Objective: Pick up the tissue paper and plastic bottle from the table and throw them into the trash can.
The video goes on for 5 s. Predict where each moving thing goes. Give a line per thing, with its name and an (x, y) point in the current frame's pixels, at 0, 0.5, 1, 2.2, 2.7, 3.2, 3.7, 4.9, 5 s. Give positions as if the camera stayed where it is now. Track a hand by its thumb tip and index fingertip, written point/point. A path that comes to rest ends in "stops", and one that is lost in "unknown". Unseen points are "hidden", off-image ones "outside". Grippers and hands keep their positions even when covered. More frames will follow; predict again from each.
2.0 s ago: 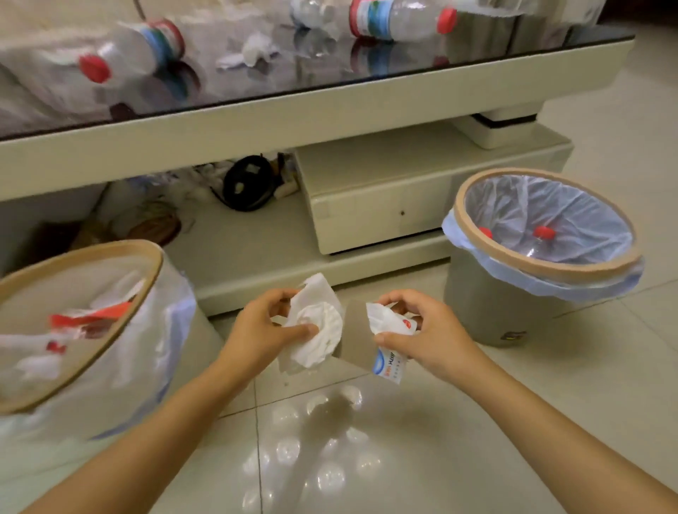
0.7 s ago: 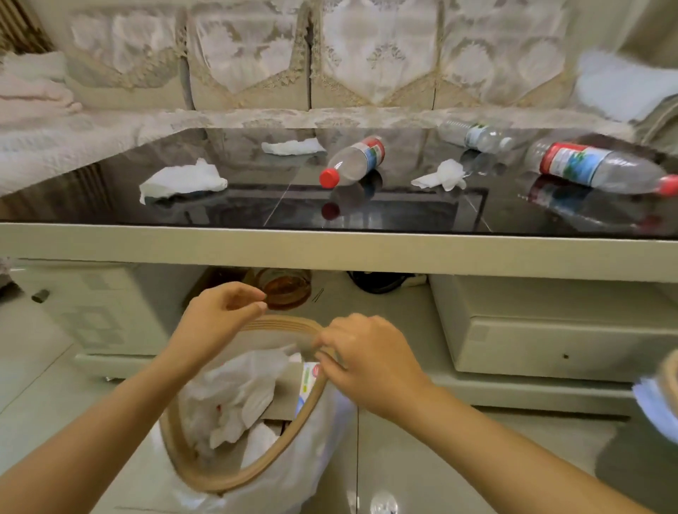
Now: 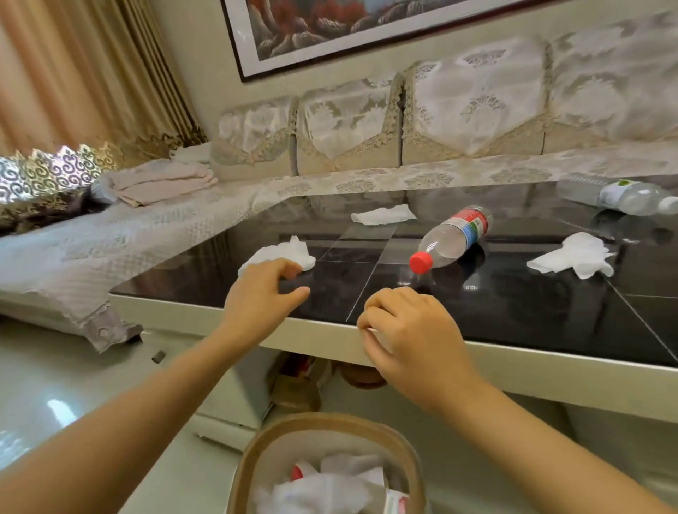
crumpled white tissue: (280, 255) (273, 263) (365, 275) (309, 411) (292, 491) (279, 509) hidden hidden hidden
crumpled white tissue: (574, 256) (574, 256) (574, 256) (349, 429) (345, 495) outside hidden hidden hidden
red-capped plastic bottle: (453, 237) (453, 237) (453, 237) (453, 237) (453, 237) (453, 237) (453, 237) (574, 265) (628, 266)
left hand: (309, 284)/(303, 268) (314, 258)/(308, 255) (367, 278)/(383, 259) (311, 429)/(329, 394) outside/(334, 484) (322, 432)/(331, 401) (407, 276)/(399, 247) (460, 292)/(456, 248) (504, 296)/(497, 248)
right hand: (365, 326)/(363, 329) (393, 294)/(385, 268) (451, 293)/(450, 257) (355, 437)/(349, 419) outside/(337, 496) (377, 437)/(369, 409) (498, 285)/(475, 237) (581, 295)/(571, 239) (633, 301)/(629, 232)

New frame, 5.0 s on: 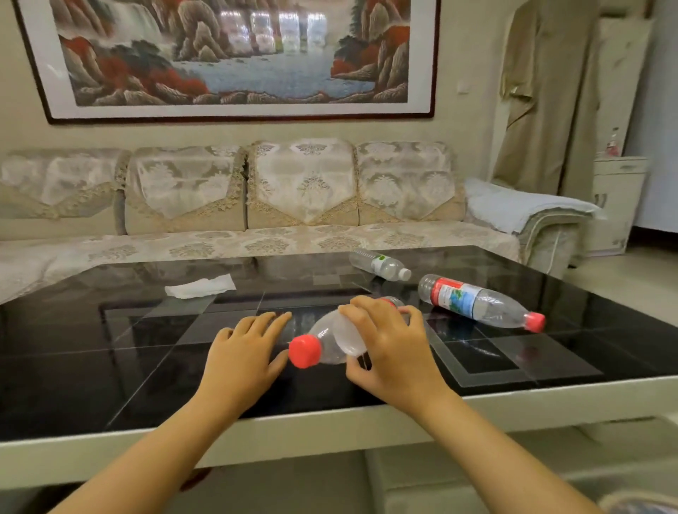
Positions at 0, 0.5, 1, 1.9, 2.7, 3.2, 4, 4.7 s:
red-capped plastic bottle: (347, 333) (542, 326) (594, 330) outside outside hidden hidden hidden
red-capped plastic bottle: (479, 302) (479, 302) (474, 305) outside outside hidden hidden hidden
white-capped bottle with green label: (379, 265) (379, 265) (379, 265) (379, 265) (379, 265) (379, 265) (373, 260) (330, 299)
left hand: (287, 363)/(281, 321) (496, 317)/(499, 276) (479, 315)/(485, 283) outside outside/(675, 467) (497, 281)/(478, 258) (318, 284)/(305, 266) (258, 286)/(243, 267)
right hand: (352, 359)/(344, 309) (553, 356)/(544, 287) (607, 359)/(607, 294) outside outside (521, 297)/(507, 273) (377, 270)/(386, 252) (305, 284)/(321, 263)

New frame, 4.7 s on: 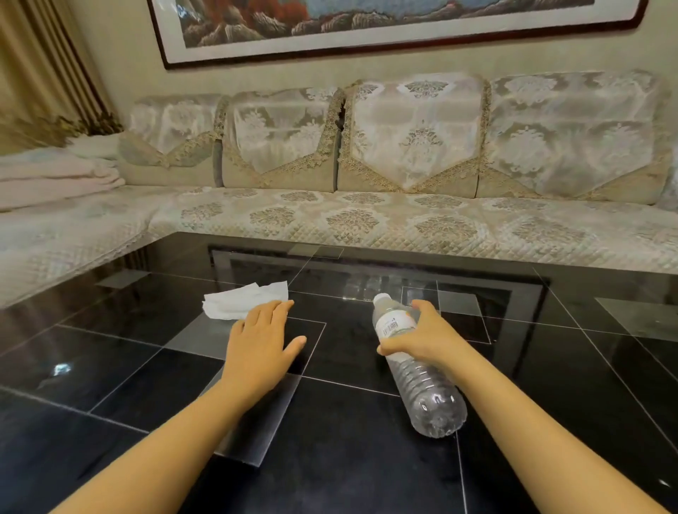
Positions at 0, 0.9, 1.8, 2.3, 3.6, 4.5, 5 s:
long folded white tissue: (245, 300) (276, 300) outside outside hidden hidden hidden
white-capped bottle with green label: (415, 366) (343, 306) outside outside hidden hidden hidden
left hand: (305, 330)/(288, 293) (265, 307)/(267, 295) outside outside unknown
right hand: (375, 348)/(409, 300) (326, 310)/(357, 258) unknown

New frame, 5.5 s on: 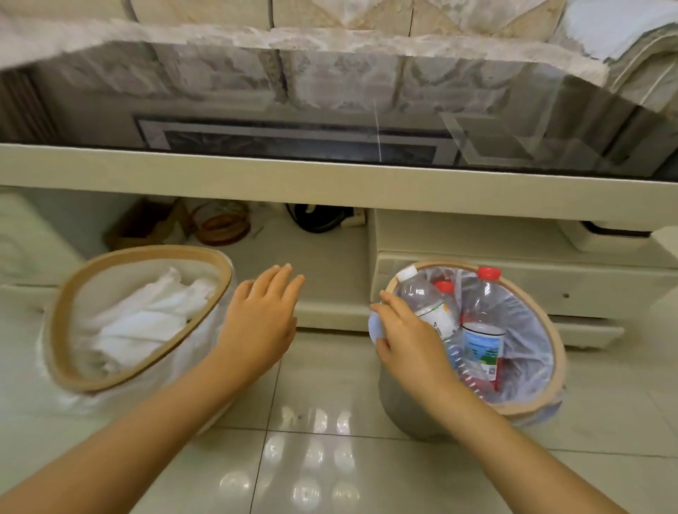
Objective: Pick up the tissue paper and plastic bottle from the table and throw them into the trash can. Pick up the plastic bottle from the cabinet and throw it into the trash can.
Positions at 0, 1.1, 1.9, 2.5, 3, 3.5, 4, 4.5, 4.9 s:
trash can with white liner: (138, 334) (230, 320) hidden hidden hidden hidden hidden hidden hidden
gray trash can with bluish liner: (466, 350) (408, 339) (417, 322) (417, 322) (417, 322) hidden hidden hidden hidden
left hand: (280, 335)/(288, 286) (319, 304)/(315, 293) outside unknown
right hand: (384, 328)/(375, 299) (310, 332)/(307, 286) outside/(526, 60) unknown

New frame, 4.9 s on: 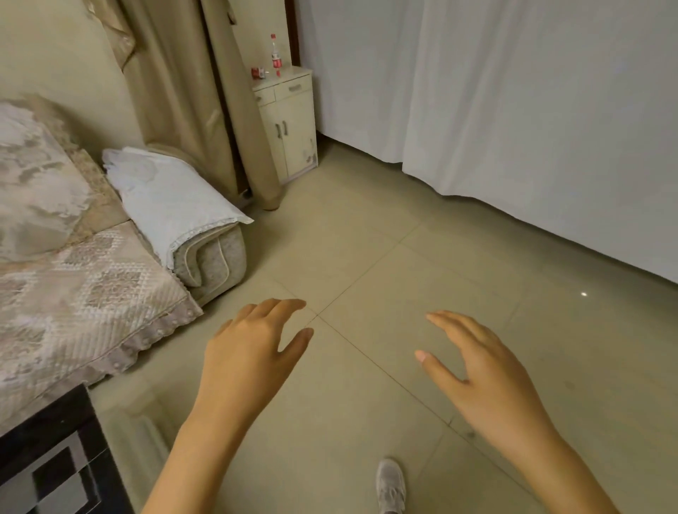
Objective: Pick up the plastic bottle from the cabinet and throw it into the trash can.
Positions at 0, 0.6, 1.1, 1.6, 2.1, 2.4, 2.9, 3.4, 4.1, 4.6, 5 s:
red-capped plastic bottle: (263, 73) (263, 73) (263, 73) (263, 73) (263, 73) (263, 73) (263, 73) (263, 73) (264, 75) (261, 55) (263, 57)
left hand: (312, 331)/(306, 306) (327, 184)/(321, 175) (318, 126)/(314, 119) (312, 91)/(305, 96) (307, 69)/(304, 75) (305, 57)/(302, 62) (299, 56)/(296, 57) (287, 58)/(283, 56) (267, 79)/(265, 74) (260, 49)/(254, 54) (264, 52)/(256, 57)
right hand: (422, 355)/(424, 314) (394, 180)/(393, 172) (365, 129)/(367, 120) (340, 88)/(339, 87) (324, 60)/(323, 63) (322, 47)/(323, 53) (314, 40)/(312, 47) (299, 43)/(297, 49) (279, 54)/(280, 52) (275, 60)/(280, 52) (273, 57)/(275, 52)

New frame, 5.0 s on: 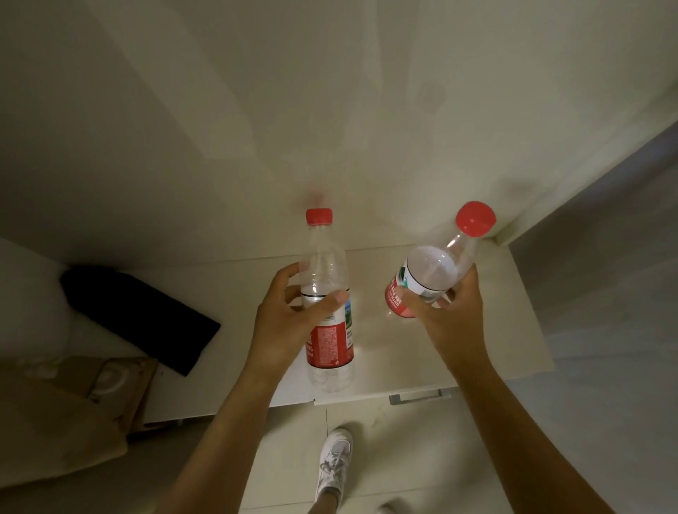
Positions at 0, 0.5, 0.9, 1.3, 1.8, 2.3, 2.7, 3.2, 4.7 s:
red-capped plastic bottle: (326, 304) (327, 380) outside outside hidden hidden hidden hidden hidden
red-capped plastic bottle: (434, 267) (472, 328) outside outside hidden hidden hidden hidden hidden
left hand: (343, 293)/(312, 261) (348, 369)/(297, 314) outside unknown
right hand: (397, 290)/(442, 249) (435, 383)/(469, 284) outside/(524, 437) outside unknown

